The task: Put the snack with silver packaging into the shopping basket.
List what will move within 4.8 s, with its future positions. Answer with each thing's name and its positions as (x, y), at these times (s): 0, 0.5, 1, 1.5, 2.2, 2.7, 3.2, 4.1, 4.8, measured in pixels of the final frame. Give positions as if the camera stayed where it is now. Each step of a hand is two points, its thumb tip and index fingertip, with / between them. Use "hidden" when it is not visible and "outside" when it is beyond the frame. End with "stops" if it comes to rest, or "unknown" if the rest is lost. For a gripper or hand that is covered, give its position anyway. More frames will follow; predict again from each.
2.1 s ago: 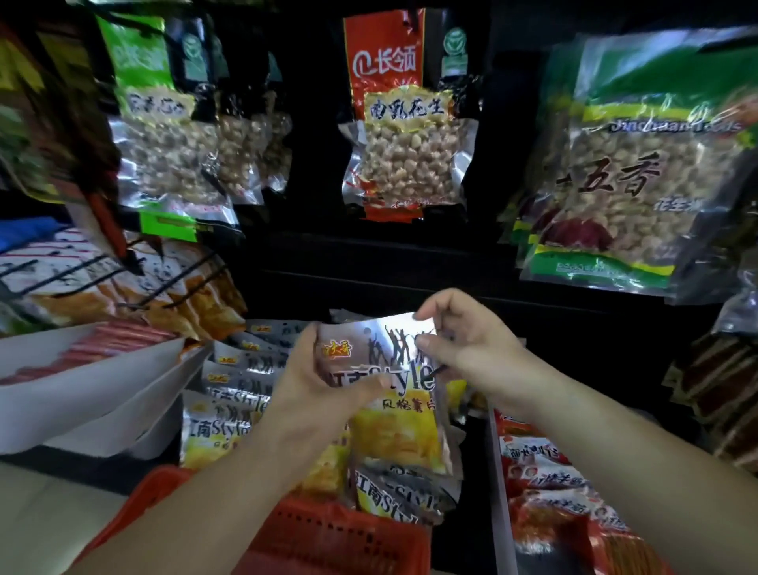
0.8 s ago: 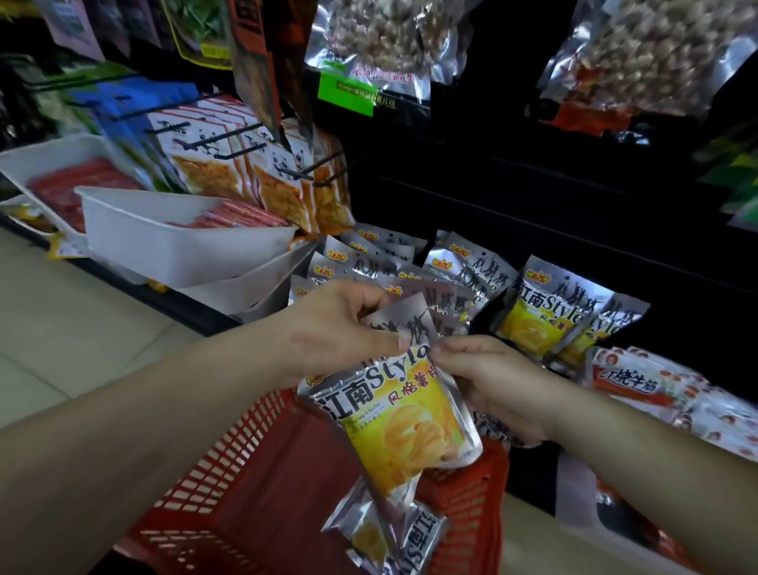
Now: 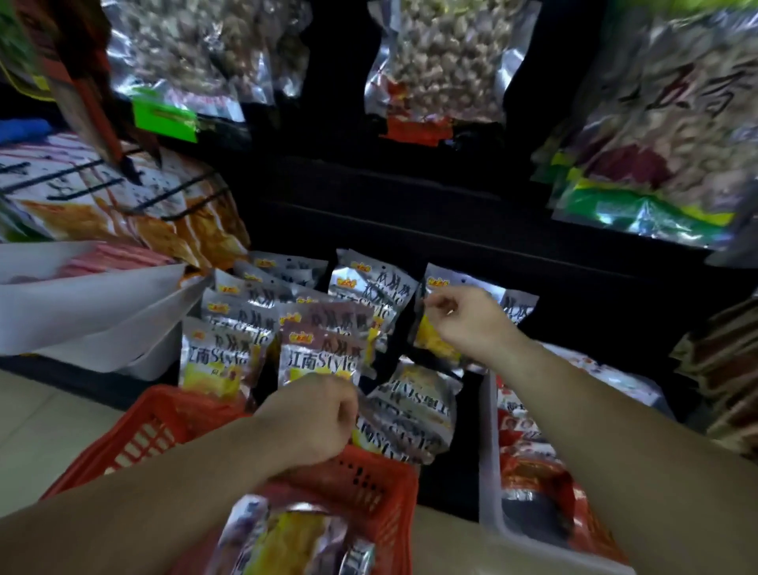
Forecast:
silver and yellow snack packet: (450, 314) (453, 310) (448, 320) (431, 324) (371, 332) (333, 387) (356, 376) (363, 306) (368, 368)
left hand: (344, 417)/(351, 424) (407, 327)/(416, 318) (406, 340)/(418, 335) (388, 339)/(398, 338) (376, 360)/(315, 288) (336, 359)/(312, 347) (301, 319)/(268, 282) (317, 397)/(314, 285) (338, 375)/(339, 346)
right hand: (431, 311)/(422, 312) (467, 298)/(488, 270) (481, 308)/(483, 306) (466, 302)/(459, 302) (412, 279)/(402, 274) (303, 368)/(399, 240) (378, 333)/(397, 263) (395, 409)/(407, 286) (399, 366)/(408, 279)

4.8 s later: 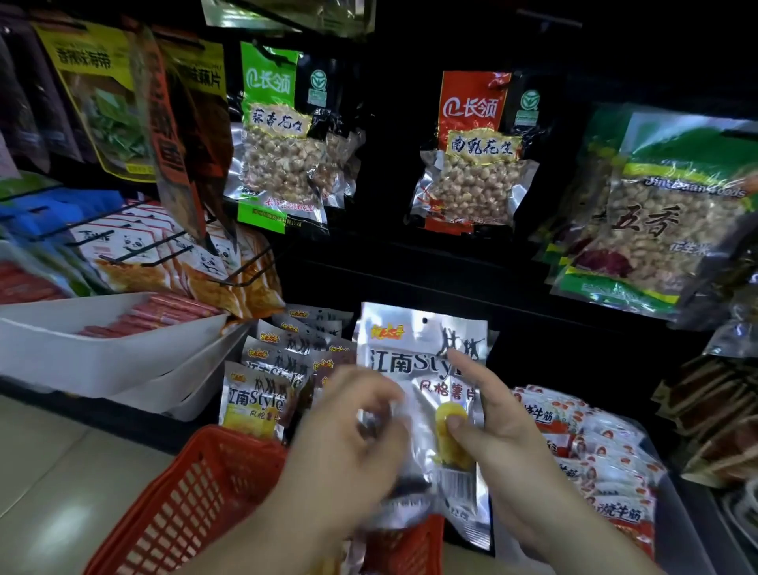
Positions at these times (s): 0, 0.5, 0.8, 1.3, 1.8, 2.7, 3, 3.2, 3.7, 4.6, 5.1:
silver and yellow snack packet: (424, 415) (424, 408) (414, 393) (456, 437) (464, 413) (493, 376) (497, 373) (493, 354) (469, 347) hidden hidden
silver and yellow snack packet: hidden hidden hidden hidden hidden (461, 417) (461, 417) (452, 397) (419, 374) (423, 425) (406, 406)
left hand: (407, 420)/(411, 399) (408, 430)/(396, 360) (404, 433)/(388, 364) (488, 509)/(497, 419) (439, 425)/(419, 410) (443, 446)/(449, 430) (431, 421)/(441, 417) (422, 375)/(427, 379) (388, 346)/(394, 358) (348, 329)/(328, 325) (402, 380)/(385, 308)
right hand: (445, 413)/(453, 348) (445, 406)/(454, 359) (424, 463)/(443, 360) (465, 416)/(478, 365) (495, 384)/(548, 319) (509, 370)/(516, 377) (516, 370)/(522, 376) (515, 355)/(524, 371) (456, 387)/(445, 378) (429, 368)/(464, 337) (447, 369)/(458, 335)

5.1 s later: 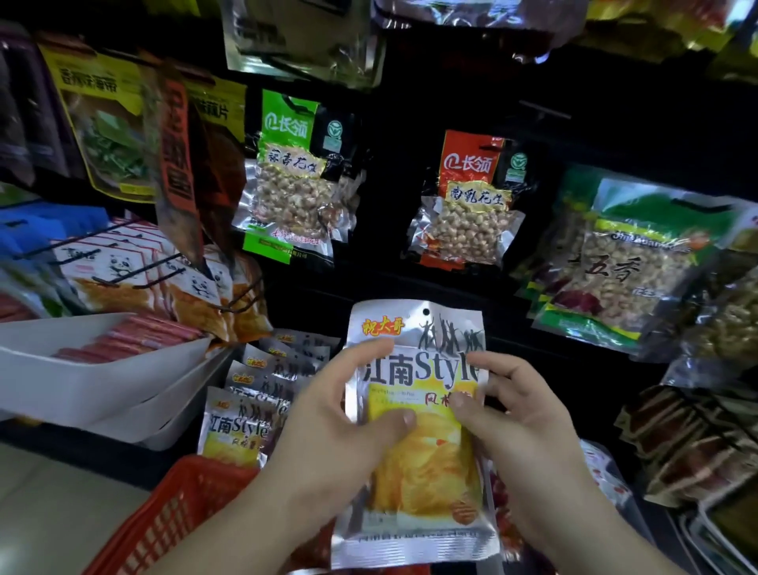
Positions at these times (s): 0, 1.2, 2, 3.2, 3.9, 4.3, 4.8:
silver and yellow snack packet: (417, 433) (414, 388) (415, 367) (421, 435) (419, 403) (420, 388) (460, 430)
left hand: (413, 408)/(399, 341) (401, 395)/(382, 331) (388, 421)/(392, 367) (396, 407)/(397, 364) (402, 460)/(404, 386) (425, 475)/(448, 432) (435, 423)/(416, 400)
right hand: (451, 397)/(462, 366) (449, 396)/(463, 344) (437, 439)/(448, 368) (430, 421)/(430, 375) (436, 466)/(439, 364) (430, 408)/(430, 352) (488, 401)/(515, 327)

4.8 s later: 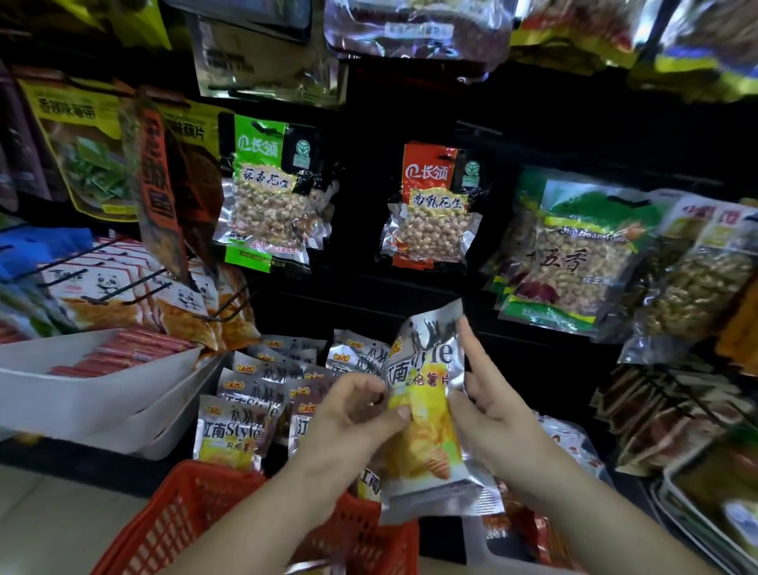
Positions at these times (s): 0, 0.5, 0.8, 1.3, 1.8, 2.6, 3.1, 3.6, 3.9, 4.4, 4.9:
silver and yellow snack packet: (429, 415) (420, 384) (436, 357) (462, 369) (436, 374) (432, 366) hidden hidden hidden hidden hidden
silver and yellow snack packet: hidden hidden (419, 406) (419, 406) (410, 405) (421, 389) (401, 394) (397, 409) (391, 439) (393, 422) (399, 393)
left hand: (407, 411)/(390, 392) (388, 389)/(398, 346) (370, 389)/(388, 388) (402, 413)/(405, 406) (396, 379)/(404, 367) (399, 381)/(402, 386) (373, 372)/(373, 382) (364, 376)/(331, 358) (361, 385)/(321, 390) (369, 392)/(337, 358) (384, 412)/(346, 346)
right hand: (453, 388)/(469, 319) (426, 376)/(439, 374) (439, 359)/(443, 355) (468, 361)/(469, 351) (448, 375)/(451, 377) (452, 367)/(452, 363) (442, 428)/(415, 403) (397, 411)/(409, 396) (403, 382)/(418, 348) (400, 408)/(415, 345) (412, 412)/(426, 355)

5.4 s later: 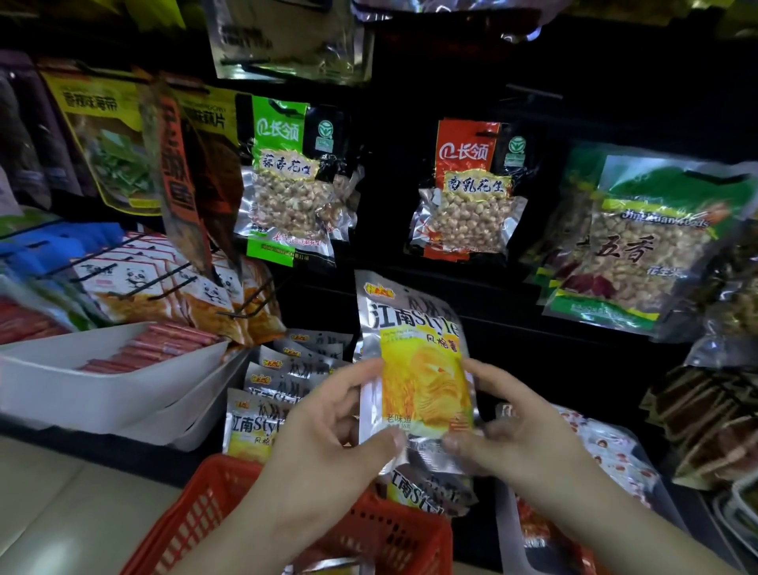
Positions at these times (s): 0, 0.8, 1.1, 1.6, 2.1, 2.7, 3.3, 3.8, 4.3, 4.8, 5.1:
silver and yellow snack packet: (417, 373) (427, 434) (431, 448) (411, 402) (447, 415) (460, 391) (481, 376) (489, 369) hidden hidden hidden
silver and yellow snack packet: hidden hidden hidden hidden hidden hidden (450, 406) (453, 374) (423, 409) (434, 421) (420, 421)
left hand: (402, 432)/(385, 355) (384, 405)/(361, 356) (388, 411)/(380, 350) (417, 470)/(392, 360) (446, 467)/(445, 455) (418, 410)/(427, 378) (424, 413)/(433, 392) (420, 359)/(413, 371) (400, 381)/(397, 398) (385, 366)/(362, 384) (382, 361)/(360, 372)
right hand: (439, 443)/(452, 353) (461, 395)/(438, 359) (441, 425)/(440, 363) (437, 452)/(442, 368) (463, 395)/(462, 332) (480, 360)/(489, 355) (503, 376)/(494, 368) (499, 365)/(489, 359) (466, 414)/(449, 397) (454, 405)/(479, 401) (440, 405)/(442, 368)

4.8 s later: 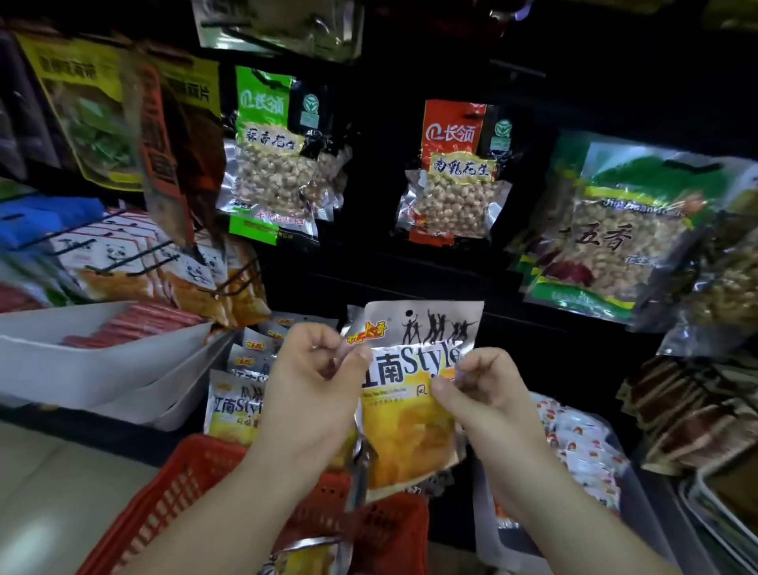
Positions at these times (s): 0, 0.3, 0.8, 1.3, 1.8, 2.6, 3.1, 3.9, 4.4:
silver and yellow snack packet: (409, 397) (395, 397) (397, 388) (423, 365) (415, 363) (404, 398) (407, 391) (397, 386) (414, 413)
left hand: (362, 342)/(338, 360) (359, 338)/(336, 348) (373, 375)/(372, 318) (401, 406)/(387, 323) (401, 417)/(388, 325) (394, 390)/(386, 340) (395, 383)/(378, 315) (403, 406)/(380, 315) (402, 450)/(377, 362)
right hand: (430, 383)/(454, 379) (416, 382)/(419, 347) (425, 407)/(430, 336) (438, 415)/(444, 342) (440, 411)/(446, 349) (433, 398)/(434, 347) (423, 439)/(436, 346) (420, 410)/(431, 352) (443, 376)/(434, 381)

